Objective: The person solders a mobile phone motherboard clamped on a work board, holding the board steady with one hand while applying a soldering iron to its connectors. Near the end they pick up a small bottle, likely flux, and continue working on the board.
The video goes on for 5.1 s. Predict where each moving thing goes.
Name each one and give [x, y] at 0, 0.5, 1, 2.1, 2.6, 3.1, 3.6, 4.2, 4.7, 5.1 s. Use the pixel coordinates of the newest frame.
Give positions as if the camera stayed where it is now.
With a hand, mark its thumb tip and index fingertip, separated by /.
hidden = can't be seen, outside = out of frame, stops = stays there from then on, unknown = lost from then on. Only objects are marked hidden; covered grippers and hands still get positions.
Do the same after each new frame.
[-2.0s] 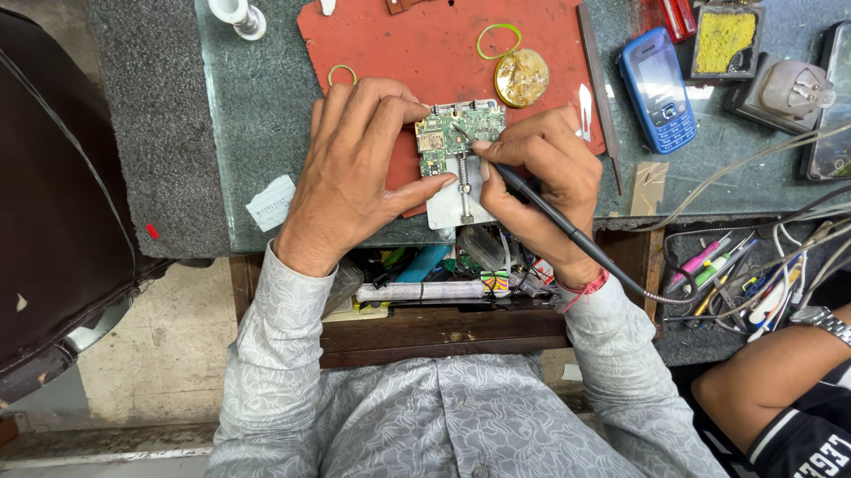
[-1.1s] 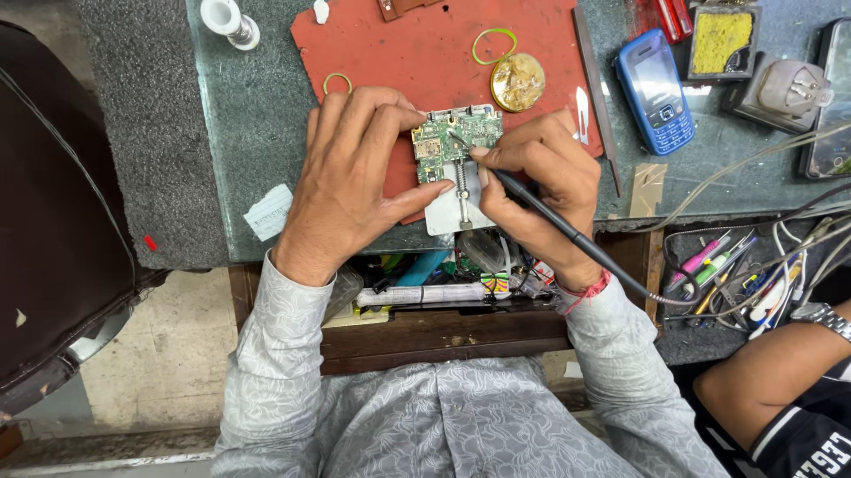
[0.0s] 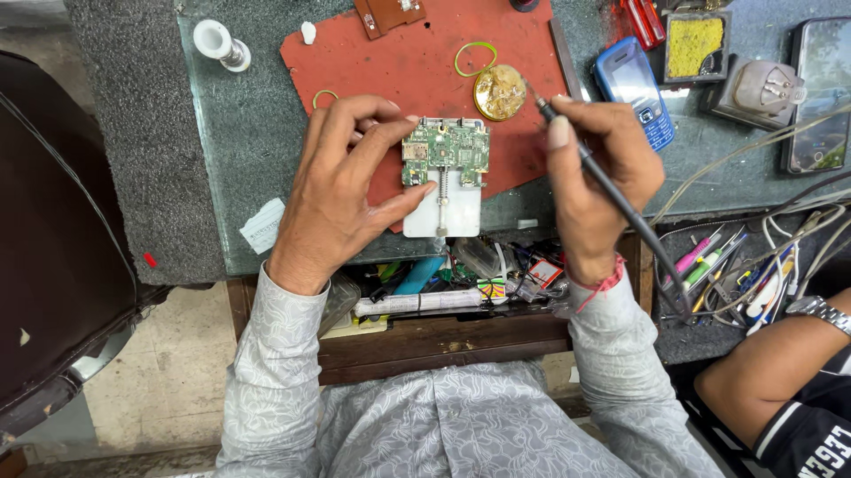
green phone motherboard in metal clamp holder: [444, 167] [425, 154] [424, 170] stops
black corded soldering iron: [601, 182] [578, 195] [567, 199] [560, 216] [545, 218] stops
left hand: [426, 188]/[411, 123] [396, 160]/[408, 105] [368, 174]/[424, 120] [371, 169]/[420, 118] [376, 166]/[424, 115] stops
right hand: [554, 120]/[555, 108] [512, 138]/[515, 118] [512, 142]/[510, 128] [494, 176]/[495, 157] [482, 184]/[481, 164] stops

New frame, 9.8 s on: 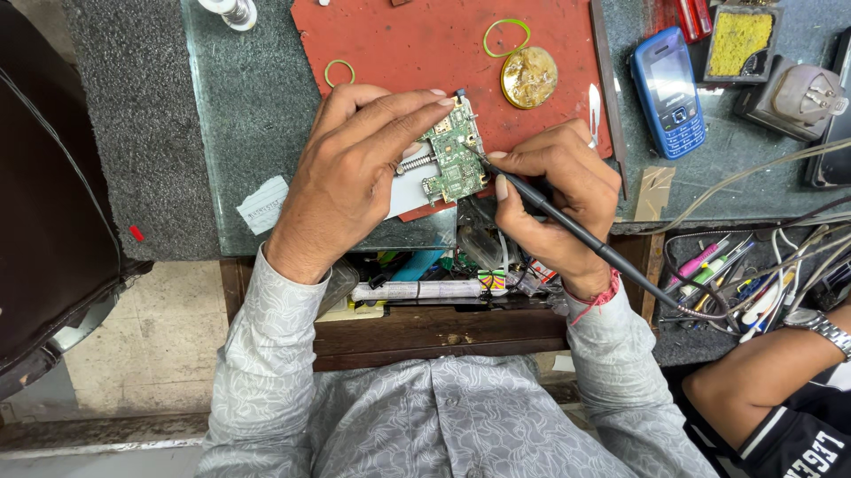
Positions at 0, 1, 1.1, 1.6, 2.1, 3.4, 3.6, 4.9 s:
green phone motherboard in metal clamp holder: [441, 154] [442, 153] [443, 154] [446, 153] [449, 154] [452, 133] [432, 118] [434, 145]
black corded soldering iron: [564, 220] [579, 229] [579, 227] [545, 244] [533, 248] [583, 234] [584, 233] [567, 232]
left hand: [382, 154]/[447, 100] [391, 149]/[451, 99] [389, 151]/[449, 98] [408, 154]/[450, 100] [418, 162]/[448, 102] [427, 158]/[413, 55] [437, 163]/[384, 79] [452, 208]/[392, 82]
right hand: [502, 178]/[507, 160] [509, 173]/[510, 155] [510, 166]/[512, 153] [481, 191]/[496, 178] [472, 195]/[482, 182] [531, 163]/[538, 144] [532, 162]/[543, 145] [505, 175]/[499, 167]

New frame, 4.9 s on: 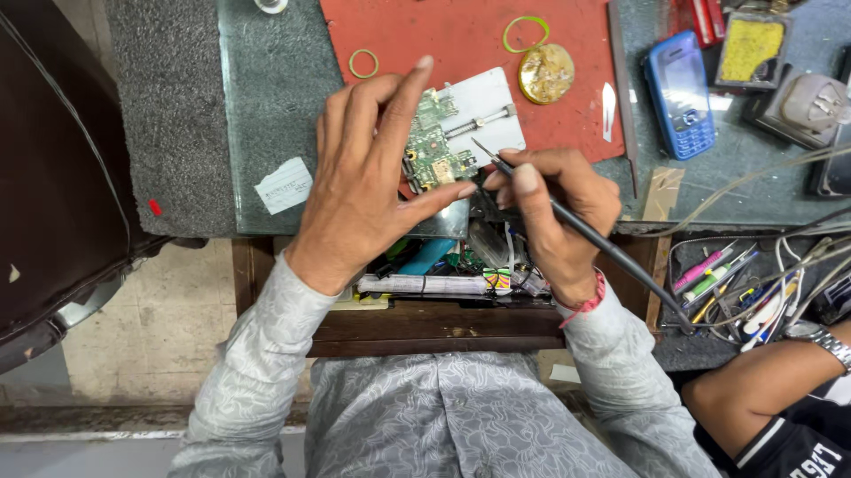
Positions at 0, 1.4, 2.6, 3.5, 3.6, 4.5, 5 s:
black corded soldering iron: [577, 224] [538, 231] [540, 231] [543, 235] [541, 234] [538, 235] [535, 237]
left hand: [465, 197]/[416, 68] [456, 205]/[422, 98] stops
right hand: [518, 167]/[512, 159] [475, 188]/[484, 170] stops

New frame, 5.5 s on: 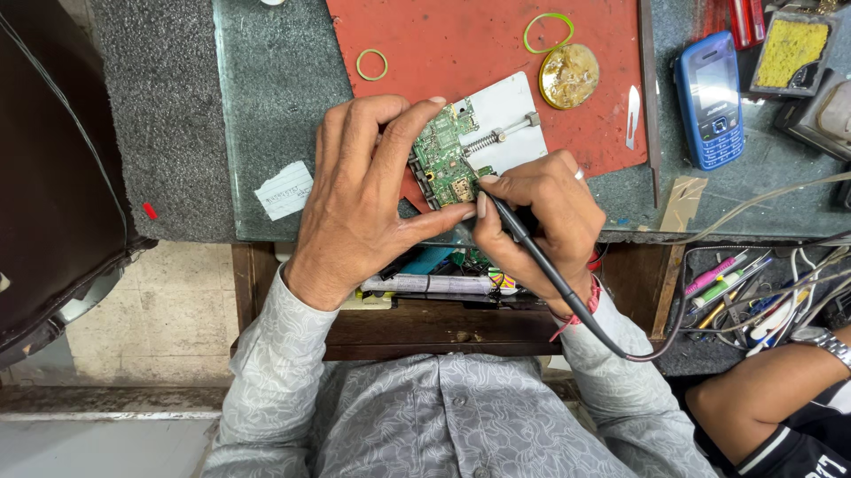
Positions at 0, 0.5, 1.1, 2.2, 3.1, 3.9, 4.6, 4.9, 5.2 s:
black corded soldering iron: [535, 254] [530, 255] [529, 256] [539, 262] [540, 262] [543, 263] [546, 260] [557, 247] [583, 237]
right hand: [484, 197]/[493, 183] [484, 197]/[494, 187] [483, 196]/[494, 188] [492, 202]/[501, 194] [493, 203]/[501, 195] [495, 210]/[505, 200] [499, 198]/[509, 190] [497, 189]/[515, 172] [509, 192]/[516, 173]

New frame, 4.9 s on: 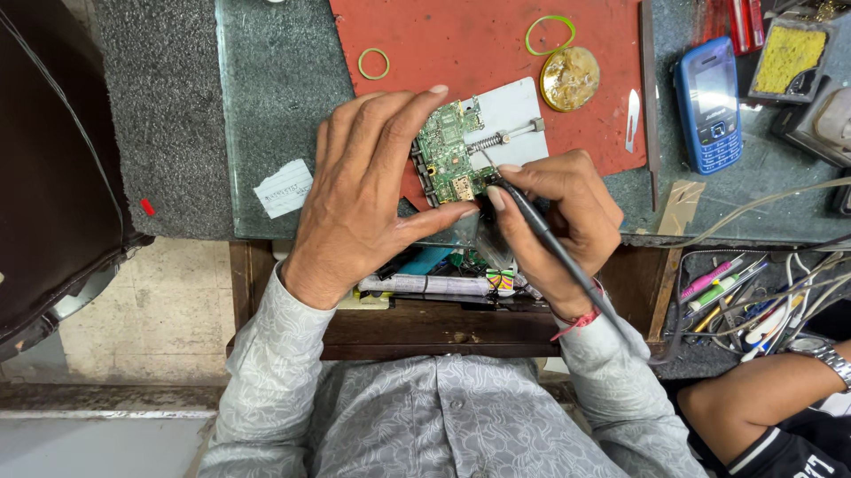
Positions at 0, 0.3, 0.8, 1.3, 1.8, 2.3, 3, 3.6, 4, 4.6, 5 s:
black corded soldering iron: [556, 248] [582, 239] [556, 255] [550, 256] [542, 257] [539, 261] stops
right hand: [497, 189]/[515, 173] [509, 192]/[516, 174] [481, 205]/[489, 188] [478, 204]/[482, 192] [477, 207]/[480, 192] [474, 206]/[481, 193] stops

